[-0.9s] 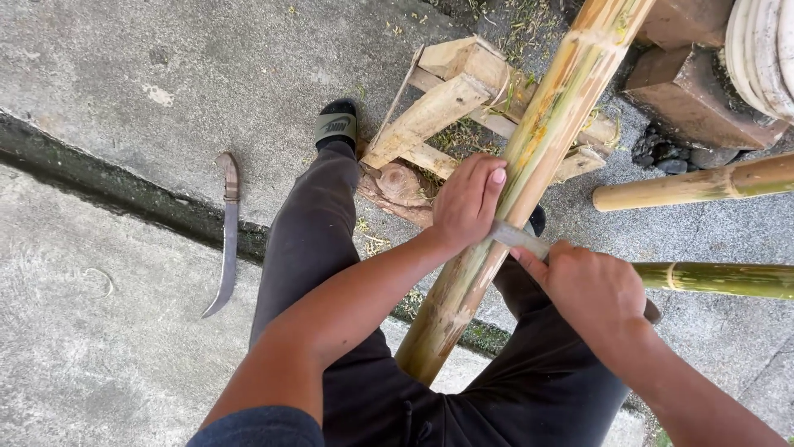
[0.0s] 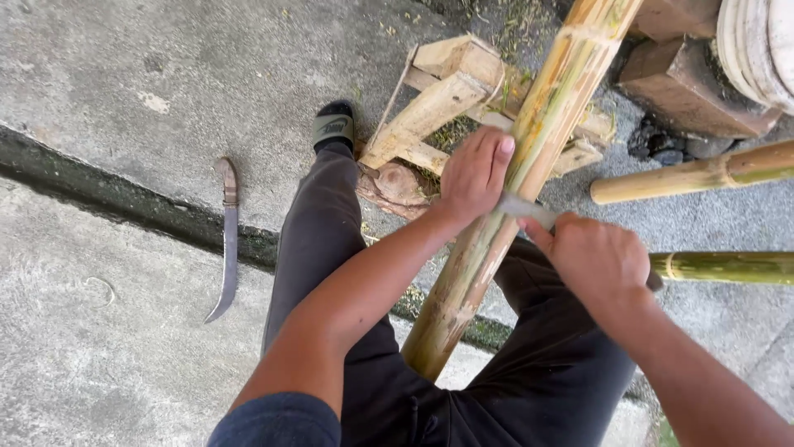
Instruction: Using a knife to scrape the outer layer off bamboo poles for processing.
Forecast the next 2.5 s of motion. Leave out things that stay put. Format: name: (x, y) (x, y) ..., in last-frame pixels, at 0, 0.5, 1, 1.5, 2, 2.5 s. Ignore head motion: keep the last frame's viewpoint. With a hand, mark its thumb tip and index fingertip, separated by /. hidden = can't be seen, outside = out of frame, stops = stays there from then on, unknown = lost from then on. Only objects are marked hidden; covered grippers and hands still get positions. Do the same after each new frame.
curved scraping knife with dark handle: (537, 215) (535, 226) (539, 231) (544, 215) (557, 173) (567, 155)
left hand: (502, 149)/(503, 152) (505, 154)/(504, 157) (515, 157)/(511, 156) (522, 137)/(519, 136) (534, 97)/(530, 100) (547, 76)/(543, 85)
right hand: (520, 231)/(570, 251) (521, 240)/(570, 260) (526, 245)/(574, 265) (533, 228)/(579, 249) (542, 187)/(592, 209) (552, 172)/(603, 194)

